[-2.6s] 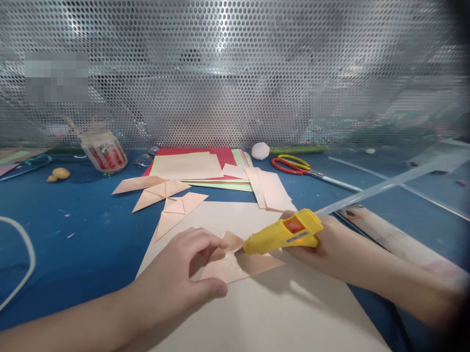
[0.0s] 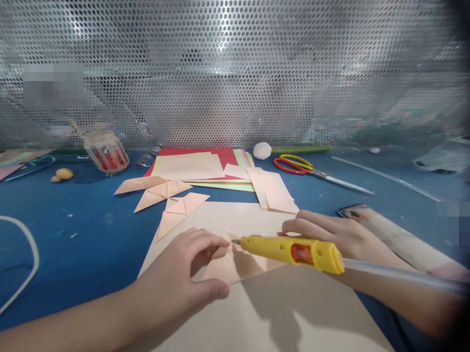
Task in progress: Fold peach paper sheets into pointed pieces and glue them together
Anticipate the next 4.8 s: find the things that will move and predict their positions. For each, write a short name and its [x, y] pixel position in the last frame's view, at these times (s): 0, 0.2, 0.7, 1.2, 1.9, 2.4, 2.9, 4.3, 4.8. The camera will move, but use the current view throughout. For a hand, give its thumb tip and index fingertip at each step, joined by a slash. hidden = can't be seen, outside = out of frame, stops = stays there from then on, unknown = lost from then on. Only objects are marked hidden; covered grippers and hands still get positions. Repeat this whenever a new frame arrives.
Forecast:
yellow hot glue gun: [297, 251] [301, 245] [330, 172] [324, 174] [307, 180] [311, 182] stops
left hand: [230, 286]/[229, 257] [230, 283]/[227, 256] [229, 285]/[227, 256] [229, 284]/[227, 257] [226, 284]/[223, 261] [229, 284]/[228, 256] [221, 264]/[231, 256] [224, 279]/[237, 275] [226, 292]/[240, 280]
right hand: [295, 235]/[287, 244] [299, 231]/[290, 240] [306, 194]/[322, 192] [333, 185]/[325, 179] [322, 181]/[321, 179] [276, 251]/[253, 240] [261, 261]/[244, 254] [260, 276]/[242, 271] [253, 288]/[240, 277]

